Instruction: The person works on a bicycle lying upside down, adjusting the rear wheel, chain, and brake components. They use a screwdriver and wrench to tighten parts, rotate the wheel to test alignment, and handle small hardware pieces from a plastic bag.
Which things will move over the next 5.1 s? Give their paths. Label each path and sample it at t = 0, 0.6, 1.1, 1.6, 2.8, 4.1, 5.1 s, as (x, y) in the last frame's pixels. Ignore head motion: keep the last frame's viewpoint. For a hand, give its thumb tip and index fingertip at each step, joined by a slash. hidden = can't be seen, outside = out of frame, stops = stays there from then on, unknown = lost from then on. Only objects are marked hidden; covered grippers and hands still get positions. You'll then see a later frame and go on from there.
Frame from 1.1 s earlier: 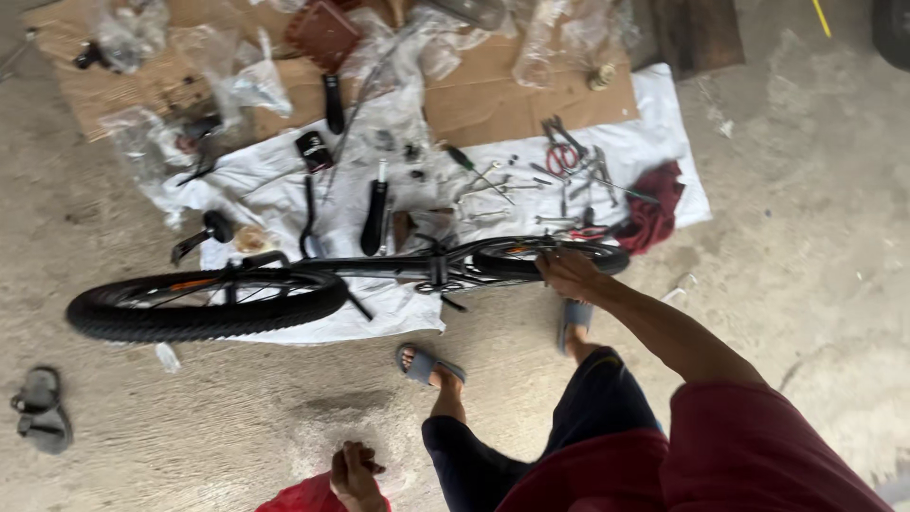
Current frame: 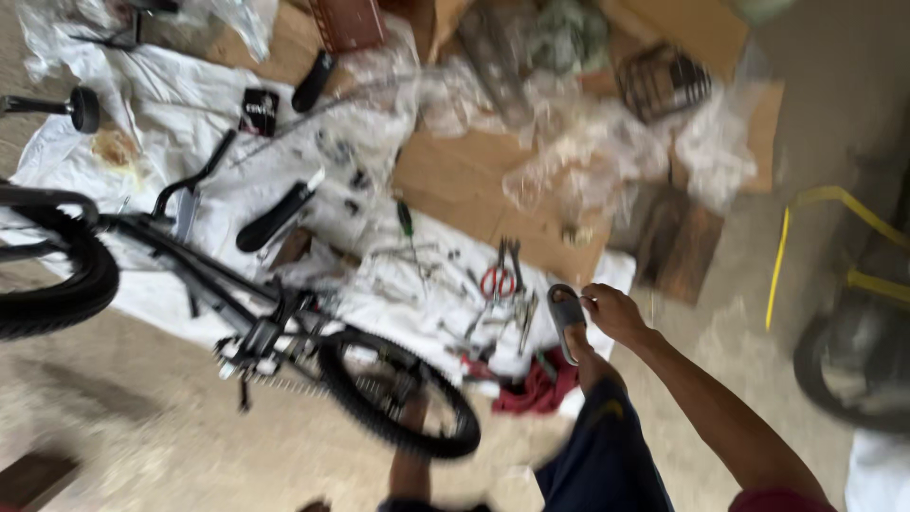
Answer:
gray bicycle chain guard: (493, 65) (488, 78) (512, 113) (296, 461) (298, 386) hidden hidden
right hand: (572, 293)/(574, 289) (504, 143)/(501, 122) (569, 139)/(576, 126) (456, 485)/(453, 463) (327, 462)/(343, 451) outside outside

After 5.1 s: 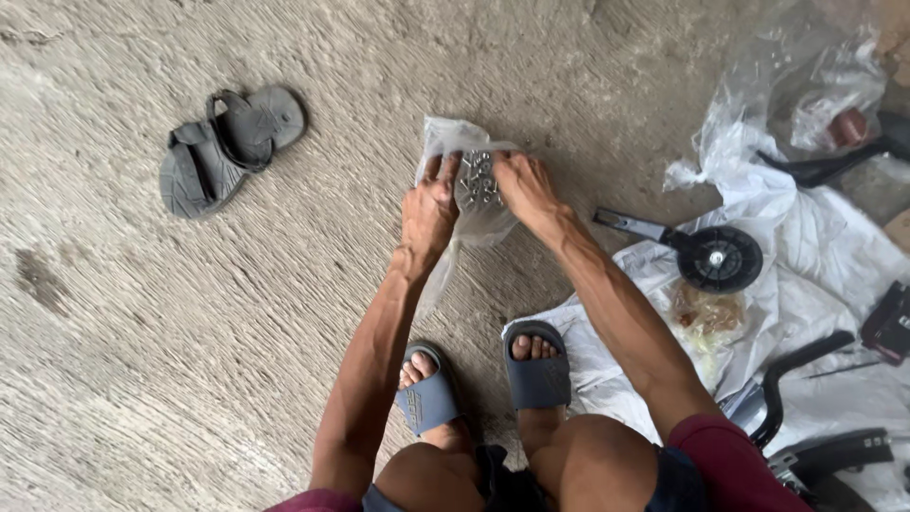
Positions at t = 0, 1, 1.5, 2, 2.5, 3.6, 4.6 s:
clear plastic bag of screws: (469, 182) (472, 186) (464, 187) (477, 178) (477, 178) (477, 174) outside
left hand: (443, 176)/(468, 121) (444, 163)/(455, 134) (451, 173)/(459, 131) (443, 186)/(483, 185) (415, 185)/(474, 183) (468, 186)/(480, 185) outside
right hand: (502, 158)/(492, 149) (483, 184)/(475, 172) (463, 147)/(462, 135) (503, 196)/(489, 175) (544, 204)/(539, 192) (465, 209)/(469, 183) outside

